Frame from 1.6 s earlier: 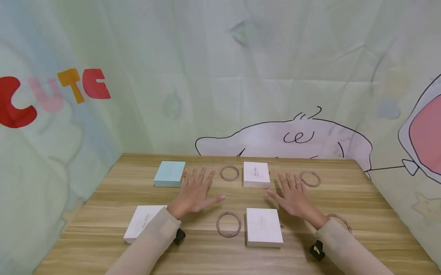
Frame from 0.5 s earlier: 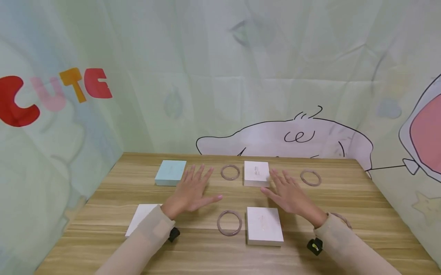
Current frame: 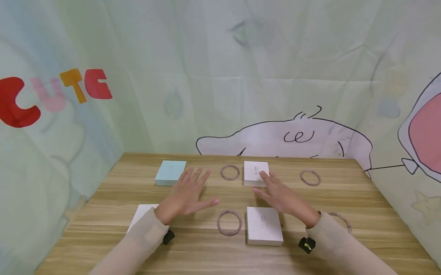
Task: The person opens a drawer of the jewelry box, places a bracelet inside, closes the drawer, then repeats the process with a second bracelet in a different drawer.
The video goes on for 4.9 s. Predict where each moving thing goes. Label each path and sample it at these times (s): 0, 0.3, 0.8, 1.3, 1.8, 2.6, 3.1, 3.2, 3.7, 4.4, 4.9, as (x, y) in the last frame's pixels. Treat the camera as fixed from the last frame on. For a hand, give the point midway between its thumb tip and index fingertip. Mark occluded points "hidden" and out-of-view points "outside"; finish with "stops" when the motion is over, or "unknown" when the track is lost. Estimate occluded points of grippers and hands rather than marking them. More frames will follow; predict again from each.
white jewelry box with sliding drawer: (142, 215) (142, 215) (142, 215) (142, 215) (142, 215) (142, 215) (142, 215) (142, 215) (148, 221) stops
left hand: (207, 184) (204, 185) (197, 187) (188, 191) (175, 198) (163, 207) (159, 214) (158, 217) (157, 220) stops
right hand: (249, 179) (241, 181) (227, 189) (213, 195) (199, 205) (179, 217) (171, 221) (169, 220) (161, 223) stops

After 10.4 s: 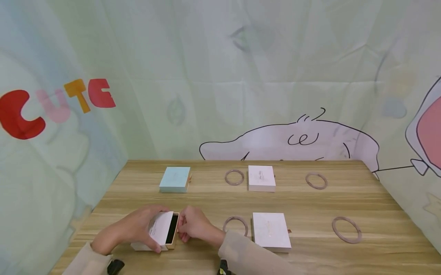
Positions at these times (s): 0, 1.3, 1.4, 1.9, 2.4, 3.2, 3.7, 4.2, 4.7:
right hand: (173, 228) (176, 228) (176, 228) (177, 228) (179, 227) (182, 227) (183, 228) (184, 228) (187, 227)

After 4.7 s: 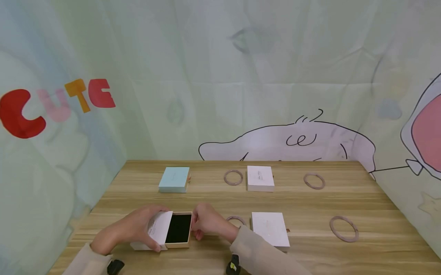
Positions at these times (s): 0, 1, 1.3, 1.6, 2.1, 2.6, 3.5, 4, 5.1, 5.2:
right hand: (187, 227) (192, 226) (193, 226) (194, 227) (195, 227) (197, 223) (214, 224) (221, 228) stops

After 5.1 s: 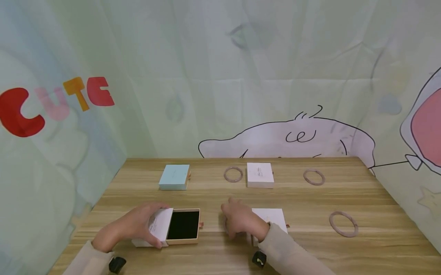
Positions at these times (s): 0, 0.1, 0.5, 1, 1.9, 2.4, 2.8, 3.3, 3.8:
mauve bangle bracelet: (234, 225) (234, 224) (235, 221) (231, 218) (218, 214) (211, 212) (201, 213) (192, 217) (187, 220)
right hand: (222, 226) (222, 225) (222, 223) (219, 218) (205, 215) (196, 214) (188, 215) (179, 219) (174, 222)

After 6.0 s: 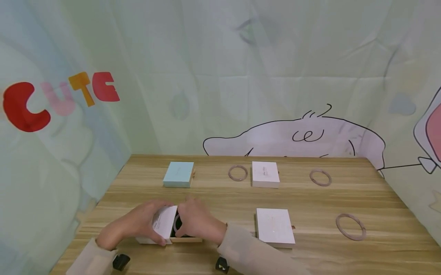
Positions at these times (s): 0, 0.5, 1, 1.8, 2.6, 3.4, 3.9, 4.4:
right hand: (173, 225) (171, 225) (170, 225) (171, 219) (192, 206) (203, 213) (201, 223) (200, 224)

